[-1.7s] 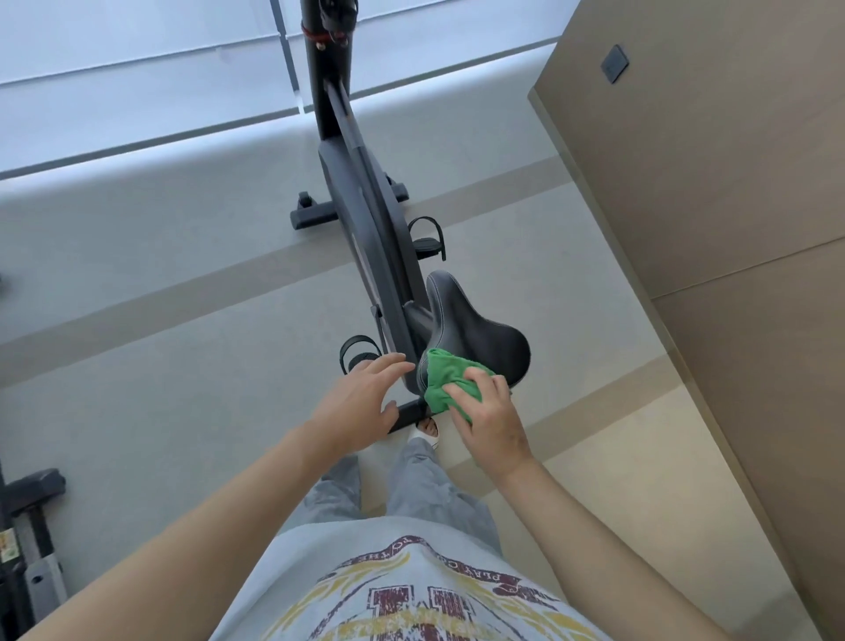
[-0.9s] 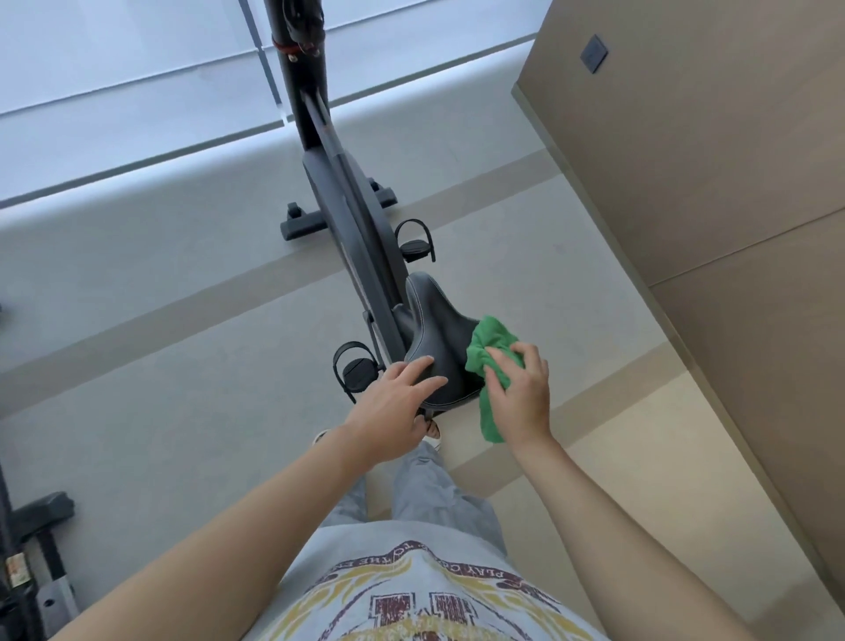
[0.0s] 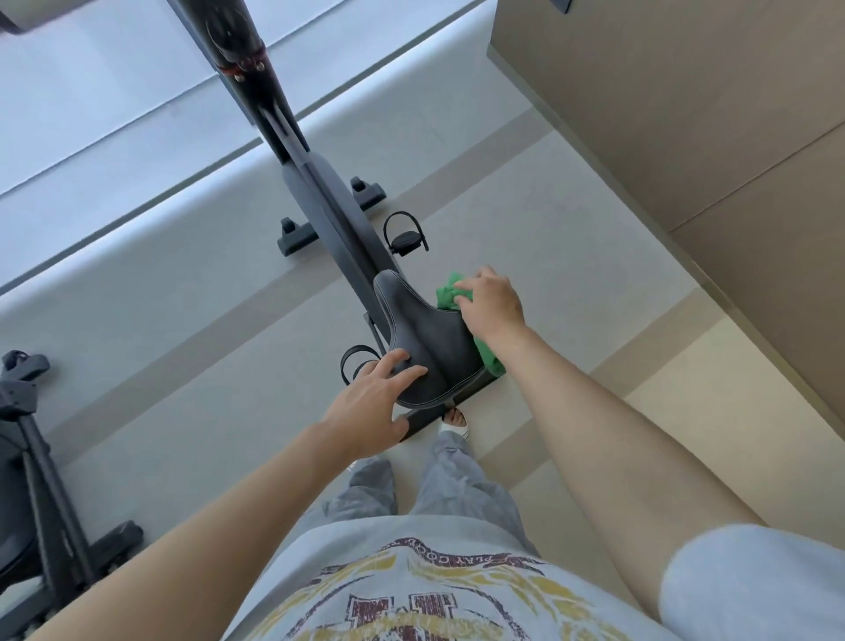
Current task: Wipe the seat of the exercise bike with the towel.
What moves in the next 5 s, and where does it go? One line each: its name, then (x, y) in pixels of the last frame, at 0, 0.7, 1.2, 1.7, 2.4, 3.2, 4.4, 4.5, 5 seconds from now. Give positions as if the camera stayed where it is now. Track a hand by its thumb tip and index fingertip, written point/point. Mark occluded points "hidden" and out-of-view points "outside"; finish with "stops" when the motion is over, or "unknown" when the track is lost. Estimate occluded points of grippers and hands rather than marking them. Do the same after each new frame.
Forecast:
green towel: (462, 307) (430, 300) (423, 357) (392, 301) (412, 315) (505, 365) (471, 332) (457, 348) (483, 334)
left hand: (404, 415)/(422, 367) (392, 425)/(416, 372) (379, 428)/(406, 386) (369, 442)/(400, 393) (376, 442)/(402, 390) (382, 437)/(403, 382) (388, 437)/(405, 382) (387, 439)/(406, 383) (380, 446)/(402, 393)
right hand: (460, 294)/(455, 285) (434, 294)/(427, 283) (430, 379)/(423, 361) (399, 312)/(389, 297) (418, 321)/(411, 307) (505, 369)/(501, 350) (473, 322)/(474, 305) (458, 359)/(455, 342) (487, 316)/(491, 301)

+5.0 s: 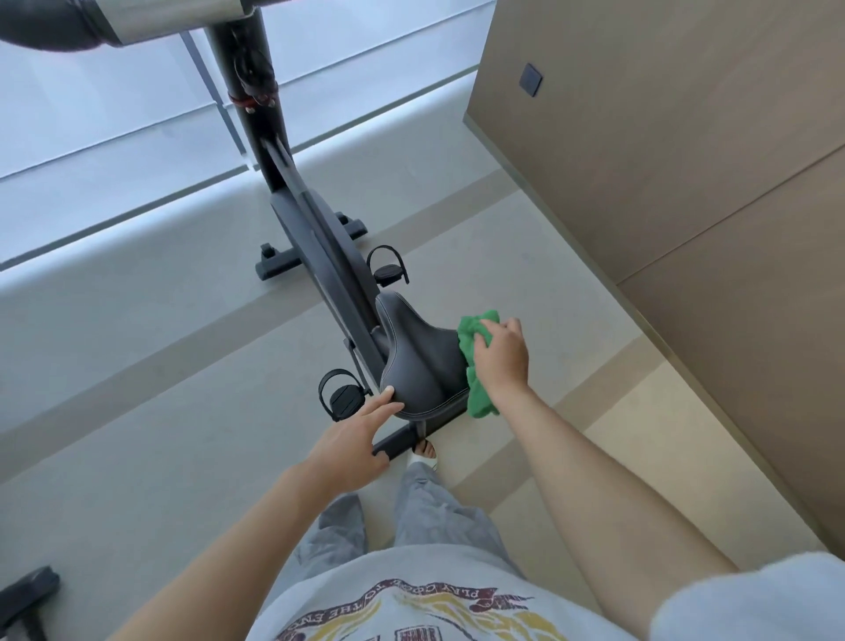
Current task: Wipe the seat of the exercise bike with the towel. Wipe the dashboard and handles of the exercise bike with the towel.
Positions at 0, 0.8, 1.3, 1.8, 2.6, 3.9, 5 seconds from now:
green towel: (477, 352) (389, 342) (388, 372) (86, 423) outside outside outside
left hand: (379, 454)/(401, 404) (369, 452)/(379, 402) (311, 396)/(315, 350) (59, 422)/(18, 371) outside outside outside
right hand: (481, 335)/(483, 322) (398, 356)/(389, 344) (390, 375)/(377, 361) (40, 397)/(59, 369) outside outside outside

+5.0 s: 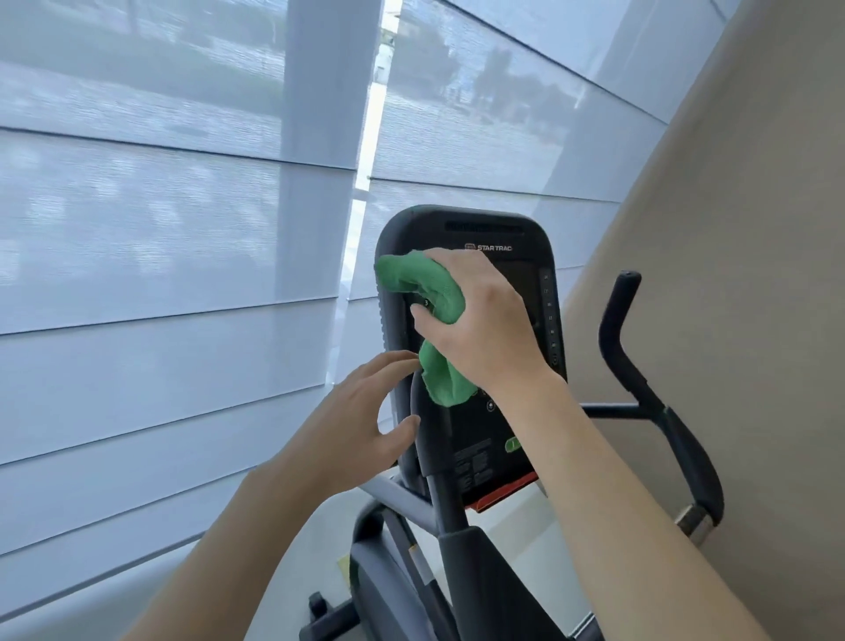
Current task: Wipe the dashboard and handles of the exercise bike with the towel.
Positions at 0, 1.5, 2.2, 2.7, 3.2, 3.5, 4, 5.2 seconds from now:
green towel: (434, 307) (424, 299) (447, 308) (443, 333) (425, 365) (422, 392) (442, 340) (502, 353)
left hand: (413, 416)/(424, 361) (402, 455)/(418, 376) (402, 465)/(417, 388) (388, 470)/(409, 406) (379, 466)/(403, 409) (371, 468)/(394, 425) (358, 454)/(382, 418) (416, 388)/(444, 334)
right hand: (420, 307)/(424, 258) (440, 280)/(442, 256) (464, 300)/(481, 268) (461, 378)/(451, 307) (421, 422)/(421, 373) (413, 423)/(420, 407) (438, 359)/(442, 345) (497, 335)/(506, 313)

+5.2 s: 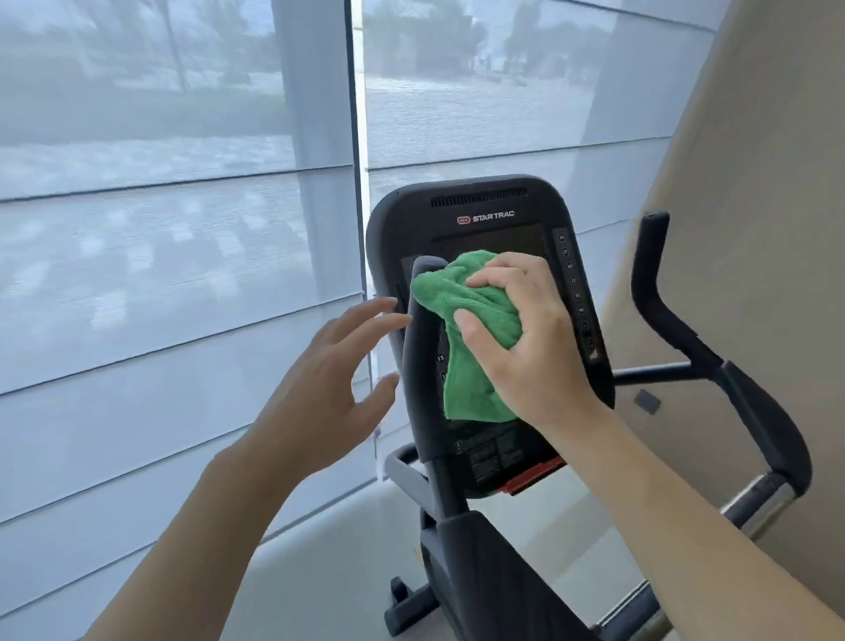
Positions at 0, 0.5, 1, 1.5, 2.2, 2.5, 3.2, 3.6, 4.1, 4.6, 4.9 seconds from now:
green towel: (475, 328) (437, 340) (457, 419) (449, 376) (454, 379) (421, 407) (441, 423) (419, 464) (465, 485) (487, 539) (538, 625)
left hand: (392, 376)/(410, 317) (443, 337)/(448, 257) (397, 305)/(447, 261) (391, 309)/(454, 266) (354, 332)/(416, 269) (344, 390)/(396, 330) (342, 445)/(382, 405) (340, 499)/(372, 453) (380, 503)/(417, 454) (462, 533)/(486, 500) (472, 551)/(484, 546)
right hand: (467, 310)/(475, 284) (433, 340)/(457, 284) (459, 412)/(450, 359) (455, 352)/(452, 306) (461, 382)/(449, 329) (428, 434)/(412, 393) (438, 426)/(424, 384) (439, 503)/(416, 468) (468, 522)/(466, 469) (483, 576)/(490, 525) outside/(539, 615)

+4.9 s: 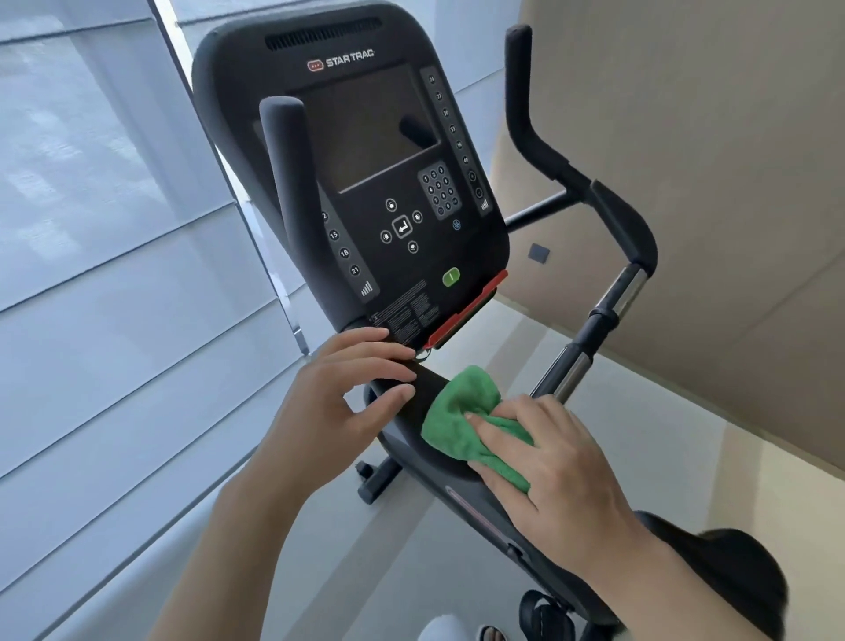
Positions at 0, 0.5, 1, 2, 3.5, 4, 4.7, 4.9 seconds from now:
green towel: (473, 423) (486, 389) (478, 408) (461, 424) (557, 441) (474, 398) (499, 414) (438, 388)
left hand: (406, 386)/(415, 379) (402, 395)/(412, 355) (401, 393)/(406, 354) (396, 395)/(391, 347) (435, 411)/(422, 388) (400, 402)/(410, 395) (441, 432)/(422, 382) (428, 436)/(406, 358)
right hand: (481, 457)/(472, 416) (484, 394)/(494, 347) (472, 438)/(478, 401) (451, 456)/(455, 414) (561, 450)/(544, 418) (478, 421)/(476, 383) (497, 439)/(517, 395) (454, 424)/(439, 378)

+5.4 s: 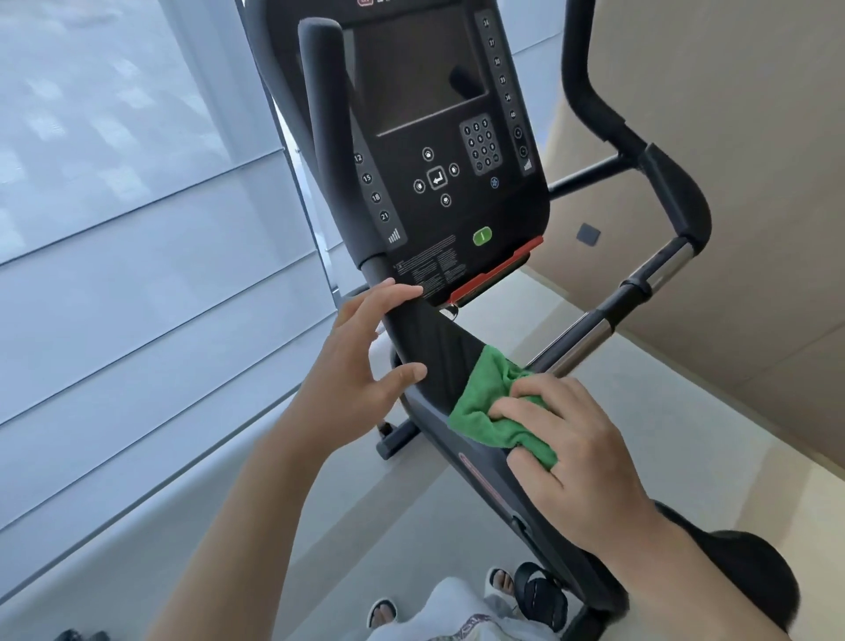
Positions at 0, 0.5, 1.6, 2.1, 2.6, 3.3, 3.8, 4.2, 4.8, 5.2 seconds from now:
green towel: (499, 404) (419, 337) (580, 330) (600, 314) (549, 358) (550, 349) (554, 361) (583, 351) (548, 348) (566, 341)
left hand: (419, 368)/(418, 291) (408, 361)/(385, 285) (500, 350)/(512, 359) (502, 347)/(508, 363) (496, 345)/(501, 361) (496, 346)/(498, 364) (498, 345)/(497, 365) (493, 345)/(493, 363) (497, 350)/(499, 370) (496, 355)/(497, 375)
right hand: (526, 439)/(496, 412) (446, 370)/(410, 336) (572, 315)/(567, 305) (592, 278)/(593, 292) (529, 329)/(536, 348) (546, 317)/(550, 336) (519, 328)/(545, 360) (515, 332)/(531, 342) (561, 351)/(552, 330) (577, 312)/(576, 329)

